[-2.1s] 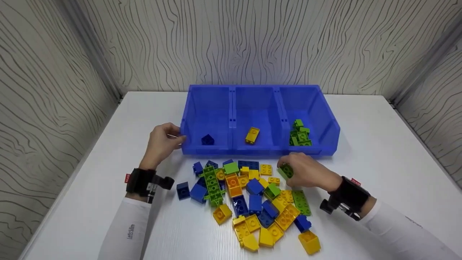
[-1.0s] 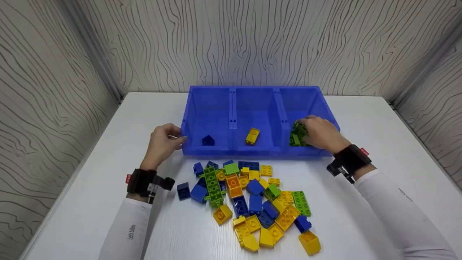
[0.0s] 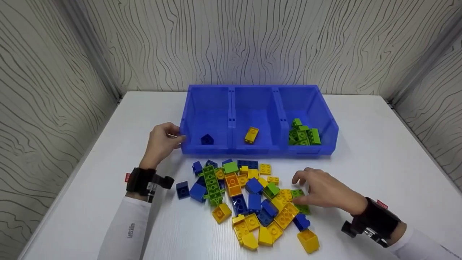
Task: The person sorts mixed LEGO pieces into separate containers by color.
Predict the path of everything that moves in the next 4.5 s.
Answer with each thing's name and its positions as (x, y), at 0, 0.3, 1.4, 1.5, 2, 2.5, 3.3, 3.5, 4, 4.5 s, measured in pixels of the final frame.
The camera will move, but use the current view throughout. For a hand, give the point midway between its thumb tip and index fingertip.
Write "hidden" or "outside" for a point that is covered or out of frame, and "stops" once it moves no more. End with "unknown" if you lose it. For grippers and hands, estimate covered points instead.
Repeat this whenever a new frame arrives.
flat green 2x4 plate: (300, 201) (310, 196) (311, 151) (308, 139) (297, 128) (300, 131) (300, 131) (300, 131) hidden hidden
small green brick: (271, 191) (271, 191) (271, 191) (271, 191) (271, 191) (271, 191) (270, 189) (273, 183) (281, 151) (302, 129)
right hand: (299, 198) (308, 196) (311, 161) (309, 151) (299, 134) (300, 136) (273, 195) (274, 191) (284, 159) (303, 140)

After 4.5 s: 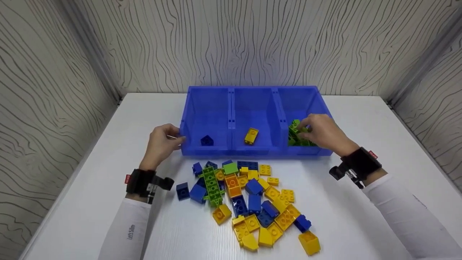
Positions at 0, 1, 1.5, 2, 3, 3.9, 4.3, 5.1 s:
small blue brick: (302, 223) (302, 222) (307, 196) (257, 151) hidden (218, 139) stops
long green plate: (212, 186) (212, 186) (212, 186) (212, 186) (212, 186) (211, 188) (220, 180) (309, 132)
right hand: (302, 140) (300, 227) (303, 206) (254, 165) (210, 151) (213, 205) (224, 199) (305, 151)

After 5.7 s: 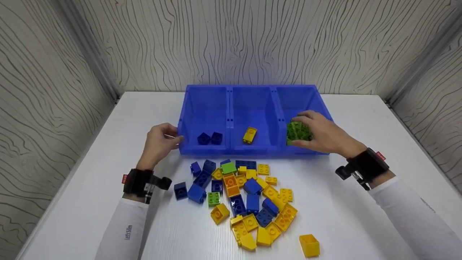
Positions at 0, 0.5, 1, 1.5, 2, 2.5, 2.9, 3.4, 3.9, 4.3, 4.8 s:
blue square brick: (252, 186) (252, 186) (250, 188) (252, 179) (223, 144) (219, 142) (216, 142) stops
small blue brick: (196, 168) (196, 168) (196, 168) (196, 168) (196, 168) (196, 168) (196, 168) (192, 171) (199, 149) (201, 138) (201, 131)
right hand: (297, 140) (271, 178) (255, 200) (256, 191) (227, 154) (211, 147) (202, 157) (195, 182) (204, 162) (205, 146) (221, 154)

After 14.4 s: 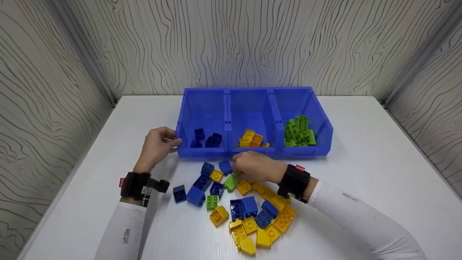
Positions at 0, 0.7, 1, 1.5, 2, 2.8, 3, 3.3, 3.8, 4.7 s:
small yellow brick: (238, 173) (257, 142) (257, 138) hidden hidden hidden hidden hidden hidden hidden
large blue brick: (196, 196) (196, 196) (196, 196) (196, 196) (193, 201) (197, 137) (195, 142) (193, 142) stops
blue rectangular brick: (249, 206) (249, 206) (249, 206) (249, 206) (249, 206) (249, 206) (249, 206) (249, 206) (249, 206) (234, 176)
right hand: (242, 183) (257, 152) (261, 150) (222, 180) (199, 210) (207, 155) (206, 149) (205, 151) (229, 183) (235, 188)

